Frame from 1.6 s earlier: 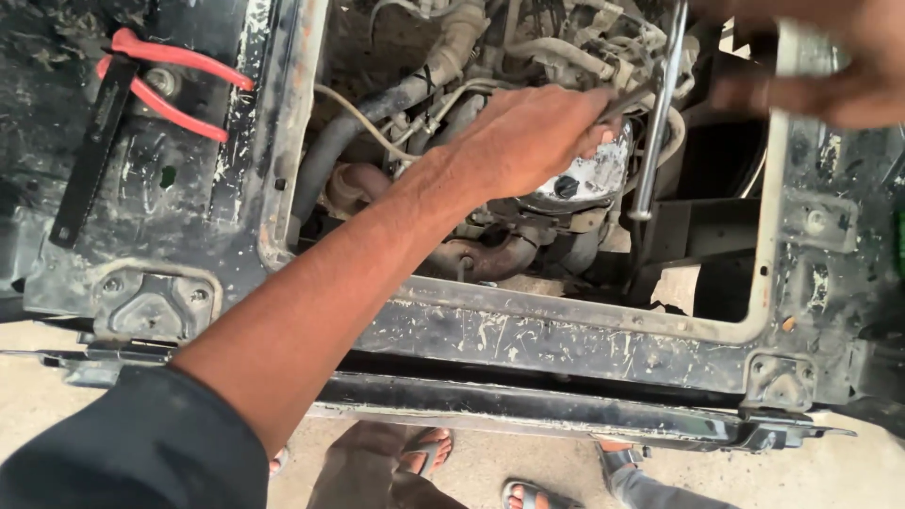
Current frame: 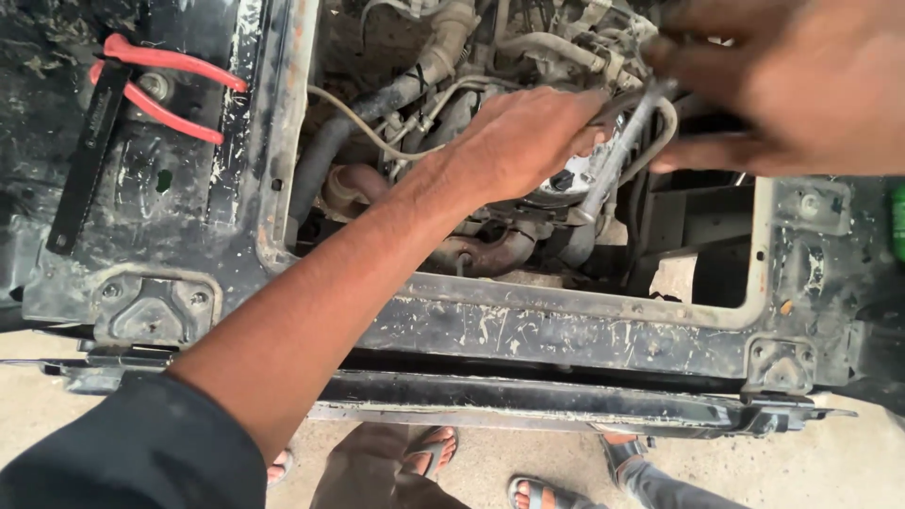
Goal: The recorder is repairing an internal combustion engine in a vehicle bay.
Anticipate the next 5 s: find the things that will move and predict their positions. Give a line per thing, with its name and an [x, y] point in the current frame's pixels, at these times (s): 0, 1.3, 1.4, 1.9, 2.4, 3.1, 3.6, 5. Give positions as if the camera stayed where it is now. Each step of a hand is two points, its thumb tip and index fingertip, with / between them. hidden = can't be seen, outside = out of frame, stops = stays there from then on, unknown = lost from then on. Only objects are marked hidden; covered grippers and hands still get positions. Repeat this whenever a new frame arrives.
metal T-handle socket wrench: [645, 99] [643, 87] [642, 95] [647, 104] [647, 98] [622, 90] [642, 140] [619, 92]
left hand: [605, 138]/[590, 130] [594, 137]/[584, 136] [591, 144]/[581, 134] [586, 137]/[572, 144] [583, 148]/[572, 138] [578, 146]/[572, 136] [589, 163]/[590, 149] outside
right hand: [655, 142]/[646, 27] [693, 23]/[707, 36] [661, 104]/[705, 80] [643, 140]/[655, 62] [674, 153]/[652, 61] [646, 155]/[676, 71] [628, 107]/[708, 129] [584, 126]/[577, 151]

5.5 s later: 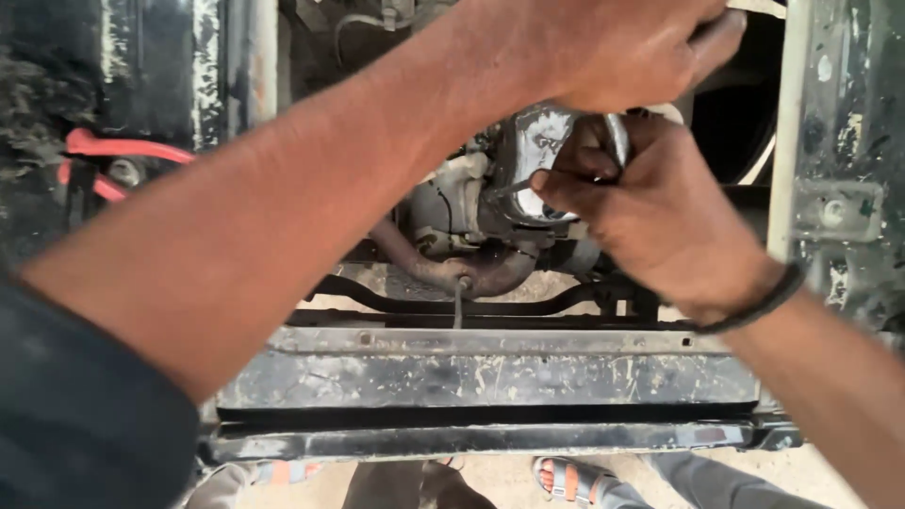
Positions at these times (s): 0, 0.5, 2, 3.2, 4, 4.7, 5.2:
metal T-handle socket wrench: [614, 144] [604, 155] [573, 219] [666, 40] outside outside outside
left hand: [701, 46]/[704, 11] [752, 99]/[693, 64] [587, 205]/[553, 279] [468, 252]/[452, 259] [468, 250]/[453, 262] [546, 163]/[514, 79] [644, 15]/[596, 64]
right hand: [539, 199]/[602, 210] [546, 157]/[570, 167] [576, 170]/[610, 162] [653, 72]/[666, 24] [617, 5]/outside outside outside

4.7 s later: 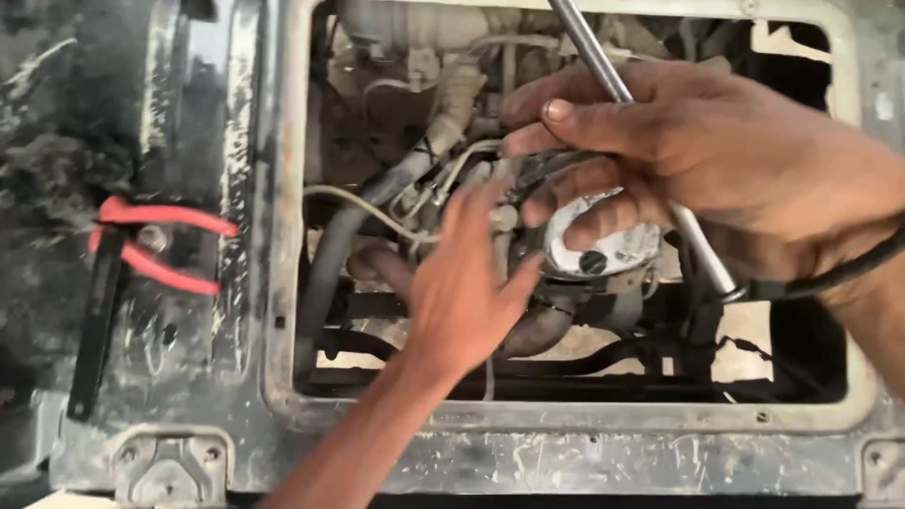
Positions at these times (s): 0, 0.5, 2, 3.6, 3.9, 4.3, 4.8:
metal T-handle socket wrench: [636, 127] [596, 97] [600, 95] [624, 127] [609, 226] [578, 138] [634, 114]
left hand: [530, 261]/[495, 185] [615, 125]/[576, 162] [548, 90]/[541, 93] [567, 143]/[573, 127] [603, 125]/[591, 136] [589, 158]/[577, 145] [612, 138]/[579, 163]
right hand: [561, 110]/[522, 124] [609, 106]/[611, 75] [499, 152]/[534, 121] [585, 177]/[643, 220] [439, 147]/[477, 166] [574, 188]/[593, 147] unknown

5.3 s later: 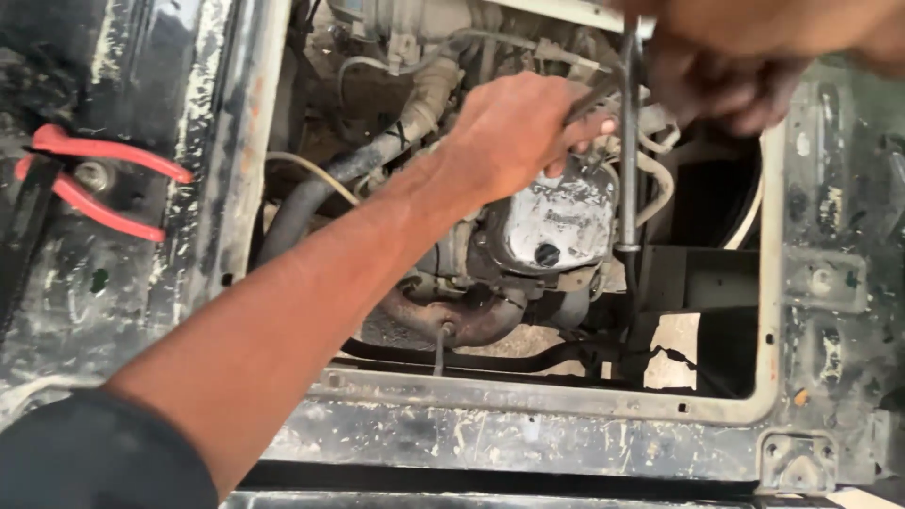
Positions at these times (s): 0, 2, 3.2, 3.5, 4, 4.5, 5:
metal T-handle socket wrench: [625, 78] [670, 69] [631, 106] [625, 123] [638, 141] [661, 123] [713, 48]
left hand: [604, 123]/[575, 140] [600, 123]/[571, 138] outside/[583, 33] [658, 24]/[588, 32] [695, 58]/[591, 68] [709, 64]/[619, 56] outside
right hand: [638, 43]/[692, 123] [645, 98]/[577, 75] [569, 115]/[639, 87] [622, 157]/[640, 139] [616, 164]/[632, 167] [608, 129]/[651, 158] [726, 68]/[765, 60]

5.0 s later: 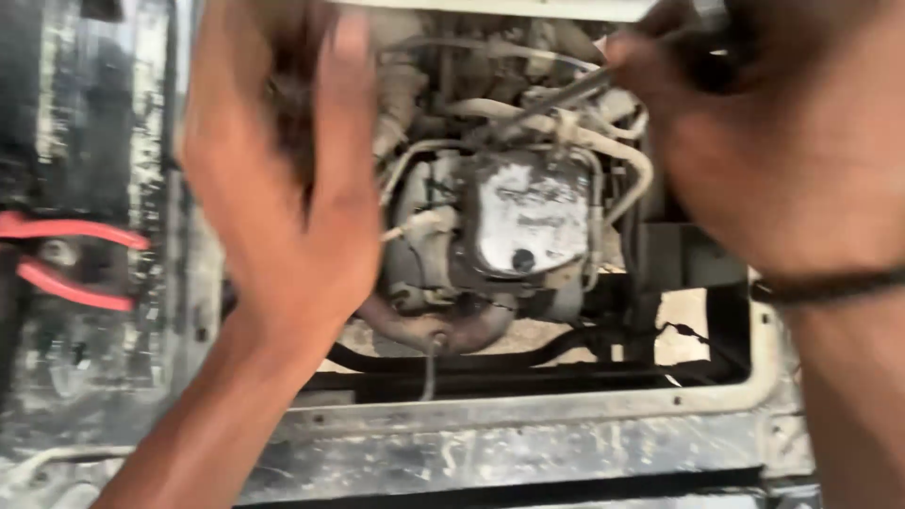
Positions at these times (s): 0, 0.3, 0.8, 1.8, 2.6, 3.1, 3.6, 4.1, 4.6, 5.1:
metal T-handle socket wrench: [622, 71] [816, 213] [764, 214] [723, 217] [779, 222] [674, 212] [719, 234] [792, 269] [770, 205] [759, 224]
left hand: [383, 57]/[381, 55] [600, 256]/[623, 201] [687, 258]/[670, 246] [718, 263]/[695, 252] [726, 240]/[705, 219] [733, 238]/[727, 230] [761, 265]/[726, 277] [758, 287]/[746, 289] [758, 239]/[727, 249] [720, 234]/[709, 237]
right hand: [633, 92]/[676, 75] [792, 204]/[798, 211] [746, 240]/[778, 222] unknown

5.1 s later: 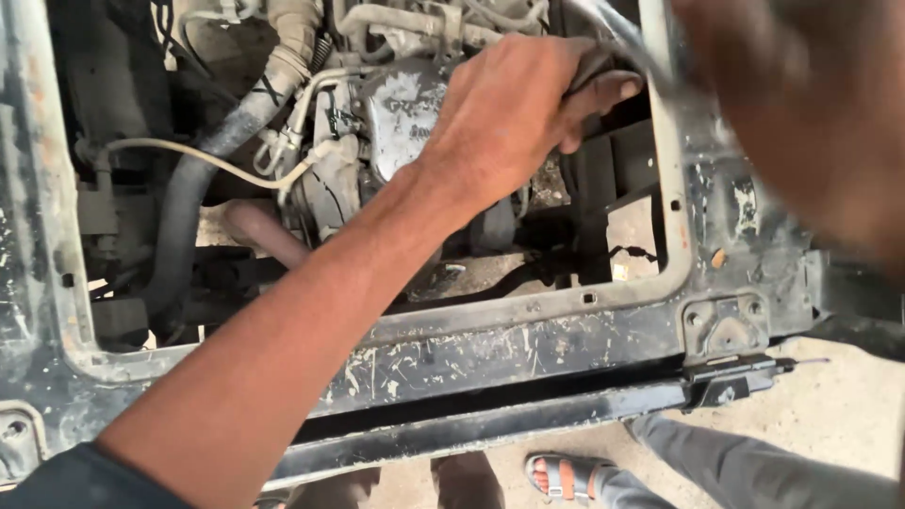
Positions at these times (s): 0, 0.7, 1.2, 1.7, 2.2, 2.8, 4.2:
metal T-handle socket wrench: [639, 57] [680, 177] [670, 100] [612, 137] [545, 73] [659, 100] [561, 77]
left hand: [607, 86]/[604, 98] [635, 101]/[627, 169] [662, 125]/[629, 168] [590, 123]/[596, 125] outside outside/[587, 27] [532, 56]/[565, 182]
right hand: [667, 79]/[689, 169] [640, 16]/[644, 132] [676, 30]/[676, 100] [678, 82]/[615, 47] [526, 46]/[568, 50] [608, 164]/[622, 164] [576, 126]/[582, 41]

